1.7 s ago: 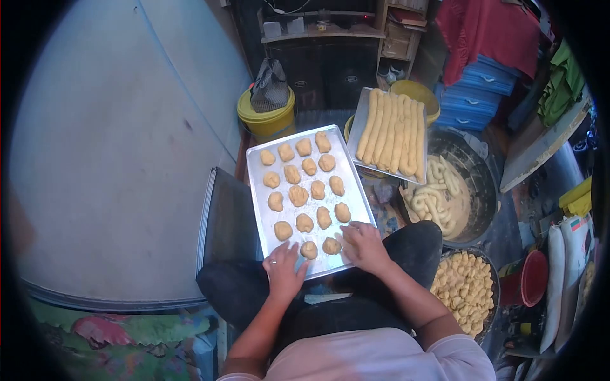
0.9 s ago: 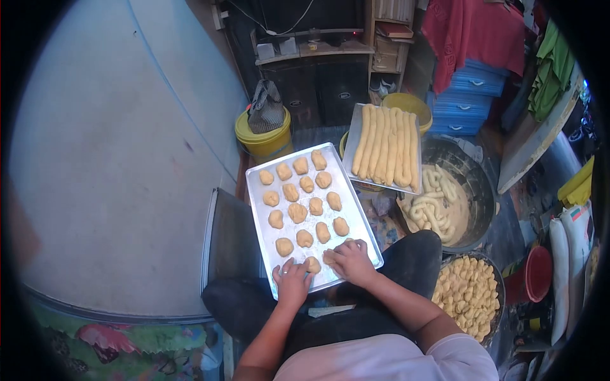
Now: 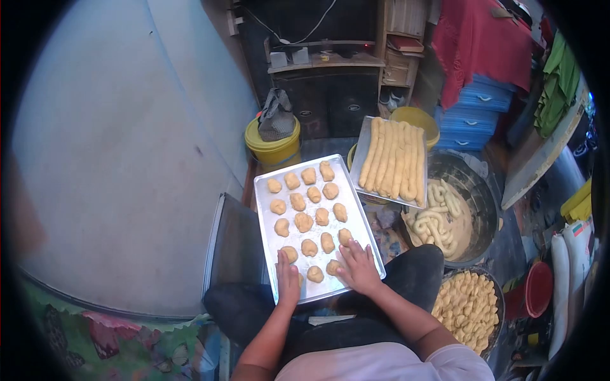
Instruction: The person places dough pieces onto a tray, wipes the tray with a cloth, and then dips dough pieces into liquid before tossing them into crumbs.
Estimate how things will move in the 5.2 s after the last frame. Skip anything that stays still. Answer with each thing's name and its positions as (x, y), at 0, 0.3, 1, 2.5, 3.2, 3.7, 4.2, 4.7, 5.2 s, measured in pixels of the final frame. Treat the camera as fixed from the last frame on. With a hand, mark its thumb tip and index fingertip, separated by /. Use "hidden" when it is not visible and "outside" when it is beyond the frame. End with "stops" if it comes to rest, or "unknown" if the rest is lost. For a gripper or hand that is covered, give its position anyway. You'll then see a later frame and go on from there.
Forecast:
empty metal baking tray: (236, 244) (236, 244) (236, 244) (238, 244) (197, 211) (229, 178) (227, 244) (198, 254) (203, 267)

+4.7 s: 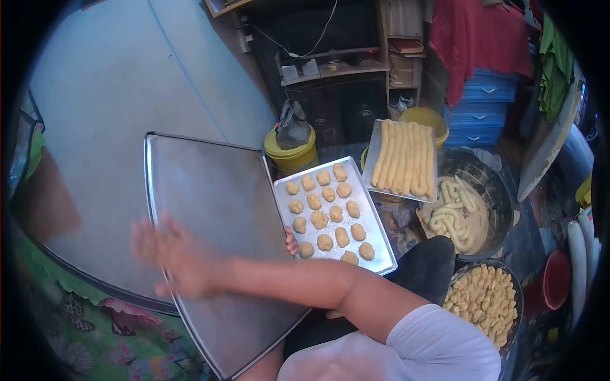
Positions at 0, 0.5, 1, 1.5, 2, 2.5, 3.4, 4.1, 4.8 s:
empty metal baking tray: (221, 243) (225, 256) (225, 243) (313, 202) (331, 226) (335, 225) (337, 216) (332, 222) (331, 225)
dark red cloth: hidden hidden hidden hidden hidden (395, 238) (379, 252) (385, 189) (352, 255)
left hand: (264, 211)/(274, 213) (267, 216)/(277, 218) (260, 222)/(272, 223) (257, 224)/(266, 223) (278, 229)/(284, 227) (294, 221)/(282, 210) (342, 214)/(331, 197) (346, 209)/(334, 194) (291, 215)/(276, 208)
right hand: (156, 291)/(135, 238) (240, 218)/(252, 195) (259, 217)/(270, 195) (356, 194)/(350, 176) (368, 219)/(373, 203) (394, 208)/(389, 208) (383, 256)/(396, 248) (390, 207)/(391, 188) (340, 282)/(333, 259)

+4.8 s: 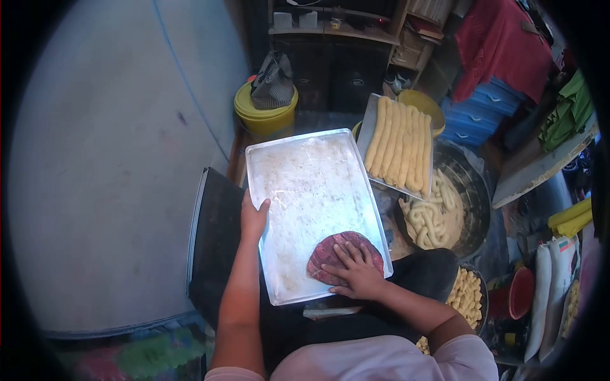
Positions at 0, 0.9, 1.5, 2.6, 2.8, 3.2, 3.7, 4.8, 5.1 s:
dark red cloth: (343, 257) (299, 182) (346, 206) (319, 292) (385, 272) (351, 280) (359, 200) (318, 198) (346, 149)
left hand: (268, 200)/(248, 187) (262, 198)/(249, 187) (260, 197)/(248, 186) (258, 197)/(248, 185) (258, 197)/(247, 185) (315, 225)/(301, 202) (315, 225)/(303, 203) stops
right hand: (331, 291)/(324, 264) (291, 192)/(283, 183) (335, 213)/(335, 197) (314, 309)/(304, 298) (386, 284)/(381, 272) (356, 291)/(348, 278) (350, 203)/(349, 194) (304, 206)/(296, 198) (339, 145)/(340, 141)

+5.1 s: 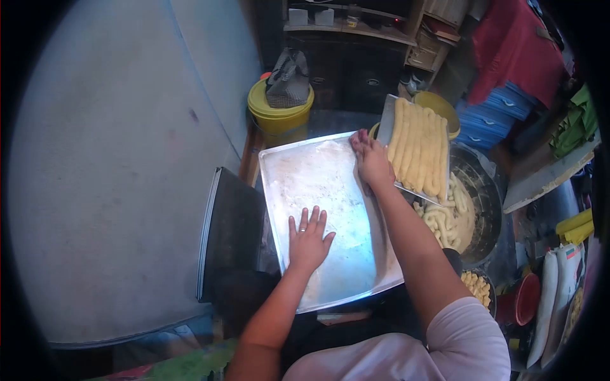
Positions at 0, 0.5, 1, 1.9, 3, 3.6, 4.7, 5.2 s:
dark red cloth: (367, 152) (291, 159) (315, 153) (287, 180) (306, 264) (339, 272) (365, 255) (395, 286)
left hand: (333, 232)/(323, 210) (332, 233)/(322, 211) (331, 233)/(324, 211) (332, 235)/(326, 221) (273, 242)/(268, 227) (318, 250)/(304, 226) stops
right hand: (360, 147)/(360, 143) (274, 158)/(271, 157) (296, 144)/(295, 140) (273, 188)/(269, 183) (302, 277)/(297, 269) (337, 280)/(327, 272) (367, 268)/(358, 257) (399, 297)/(389, 293)

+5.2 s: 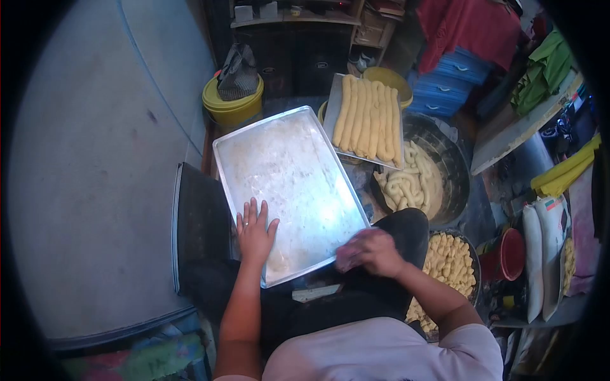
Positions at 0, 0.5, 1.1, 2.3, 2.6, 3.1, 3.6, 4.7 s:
dark red cloth: (358, 249) (338, 216) (264, 128) (247, 213) (295, 283) hidden hidden hidden
left hand: (276, 221)/(263, 201) (257, 215)/(224, 205) (259, 220)/(230, 202) (223, 218)/(231, 209) (217, 230)/(213, 219) (271, 251)/(278, 240) (224, 357)/(172, 314) (278, 236)/(258, 215)
right hand: (365, 260)/(354, 257) (348, 227)/(336, 218) (251, 125)/(252, 121) (243, 228)/(231, 221) (295, 302)/(280, 298) (318, 289)/(306, 270) (251, 284)/(238, 263) (338, 240)/(341, 214)

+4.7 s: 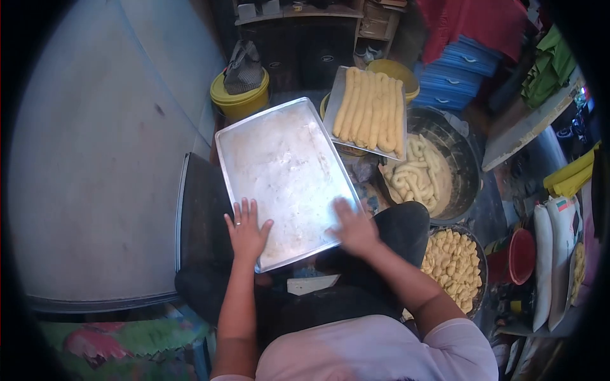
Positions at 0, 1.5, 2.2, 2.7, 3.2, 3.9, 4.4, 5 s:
left hand: (272, 222)/(254, 201) (300, 196)/(283, 174) (267, 154)/(253, 138) (237, 151)/(226, 141) (272, 137)/(263, 119) (217, 212)/(197, 205) (277, 222)/(255, 203) (276, 222)/(256, 204)
right hand: (331, 229)/(336, 202) (297, 173)/(304, 152) (296, 176)/(304, 153) (252, 194)/(240, 174) (275, 138)/(273, 114) (341, 170)/(354, 149) (298, 208)/(304, 182) (300, 208)/(305, 183)

